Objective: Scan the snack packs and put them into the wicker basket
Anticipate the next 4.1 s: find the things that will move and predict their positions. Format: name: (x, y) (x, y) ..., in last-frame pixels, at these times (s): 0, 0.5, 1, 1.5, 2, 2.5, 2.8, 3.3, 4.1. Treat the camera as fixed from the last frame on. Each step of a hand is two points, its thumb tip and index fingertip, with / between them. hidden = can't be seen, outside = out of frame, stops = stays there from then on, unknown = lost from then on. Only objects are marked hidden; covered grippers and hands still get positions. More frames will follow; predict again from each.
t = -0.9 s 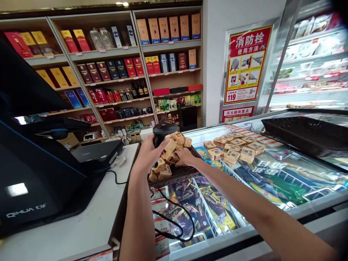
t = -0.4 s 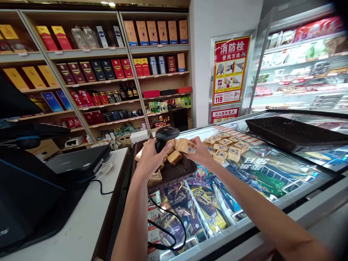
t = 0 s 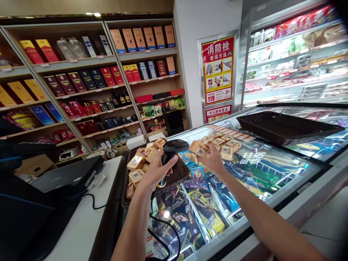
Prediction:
black barcode scanner: (175, 147) (184, 152) (184, 150) (160, 147) (132, 148) (154, 146) (174, 150) (173, 148) (159, 146)
tan snack pack: (200, 149) (199, 150) (238, 141) (241, 148) stops
tan snack pack: hidden hidden hidden hidden (140, 179) (183, 150) (193, 150) (196, 146) (195, 142)
left hand: (180, 155)/(174, 158) (189, 161)/(183, 163) (189, 159)/(181, 161) (166, 154)/(158, 159) (139, 153)/(135, 160) (160, 154)/(154, 160) (179, 158)/(171, 163) (179, 157)/(171, 160) (166, 153)/(160, 157)
right hand: (197, 155)/(204, 147) (199, 156)/(202, 147) (230, 144)/(242, 144) (220, 149)/(228, 145) (134, 187)/(145, 173) (182, 158)/(186, 147) (192, 156)/(195, 146) (195, 151)/(201, 143) (189, 146)/(192, 140)

